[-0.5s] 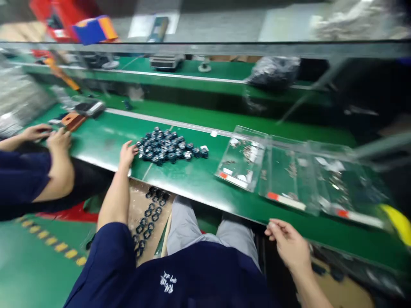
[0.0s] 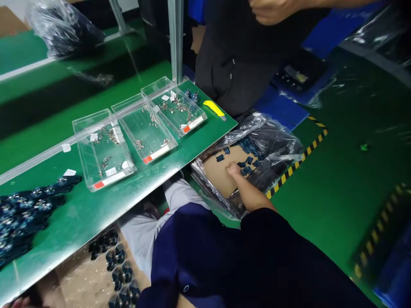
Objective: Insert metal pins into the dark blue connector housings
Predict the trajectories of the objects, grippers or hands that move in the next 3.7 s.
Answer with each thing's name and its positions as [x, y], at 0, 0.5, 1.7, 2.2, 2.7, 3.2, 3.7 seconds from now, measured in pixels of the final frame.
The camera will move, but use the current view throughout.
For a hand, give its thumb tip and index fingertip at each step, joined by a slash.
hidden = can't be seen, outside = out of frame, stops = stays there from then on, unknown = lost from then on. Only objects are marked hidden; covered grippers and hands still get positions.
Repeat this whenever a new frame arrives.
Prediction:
dark blue connector housing: hidden [217, 166] [108, 225] [115, 223] [102, 239] [100, 250] [118, 234]
small metal pin: hidden hidden hidden hidden [106, 225] [108, 240] [126, 229]
right hand: [225, 165]/[228, 163] [217, 168]/[219, 164] [145, 125]/[145, 125] unknown

